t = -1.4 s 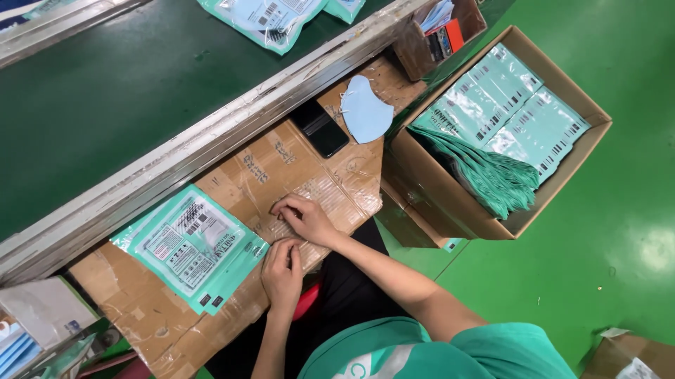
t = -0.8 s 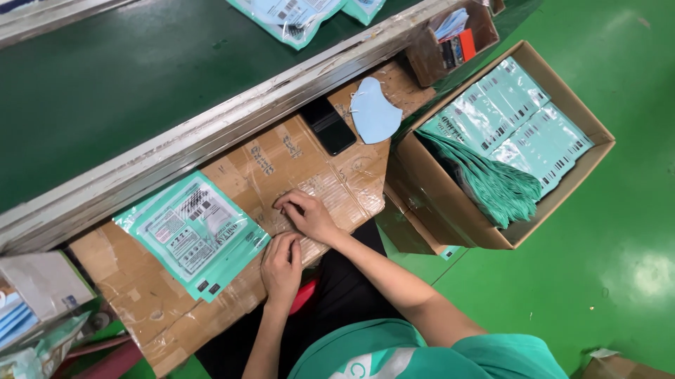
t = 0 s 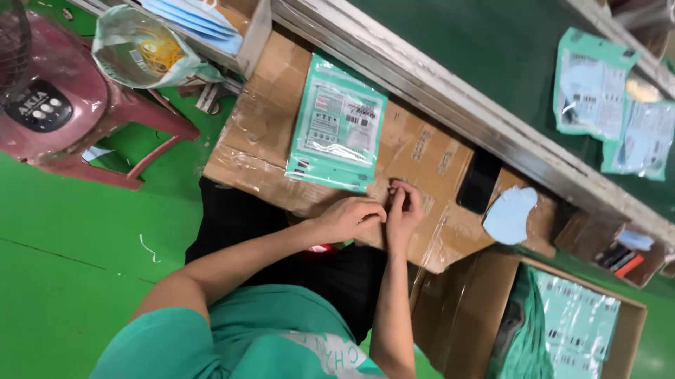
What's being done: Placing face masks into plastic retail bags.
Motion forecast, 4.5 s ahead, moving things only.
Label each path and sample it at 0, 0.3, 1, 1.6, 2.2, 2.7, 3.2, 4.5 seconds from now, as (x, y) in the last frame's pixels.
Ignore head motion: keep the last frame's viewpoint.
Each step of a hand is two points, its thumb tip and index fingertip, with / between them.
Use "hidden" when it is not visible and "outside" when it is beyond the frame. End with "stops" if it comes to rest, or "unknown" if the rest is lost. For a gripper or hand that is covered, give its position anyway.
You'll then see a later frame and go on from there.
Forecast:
stack of light blue face masks: hidden hidden outside (450, 215) (441, 201) (372, 154) (297, 152) (425, 178)
left hand: (379, 221)/(381, 218) (366, 93)/(372, 53) outside (415, 232)/(456, 153) (415, 212)/(425, 174) (352, 172)/(354, 158) (282, 174)/(287, 150) (320, 160)/(328, 152)
right hand: (401, 189)/(396, 184) (398, 190)/(393, 185) (395, 188)/(390, 183) (437, 219)/(460, 199) (433, 216)/(449, 208) (484, 166)/(492, 163) (207, 20)/(211, 7) (438, 194)/(454, 179)

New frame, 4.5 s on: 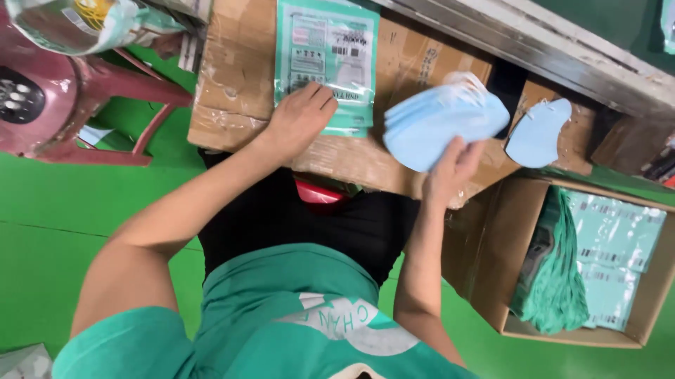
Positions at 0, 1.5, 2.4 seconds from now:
stack of light blue face masks: (441, 123) (401, 118) (417, 159)
green printed plastic retail bag: (327, 63) (374, 75) (417, 157)
left hand: (321, 117)/(328, 106) (377, 139)/(373, 127) (398, 133)/(401, 121)
right hand: (457, 140)/(474, 121) (397, 153)/(392, 143) (465, 162)/(478, 149)

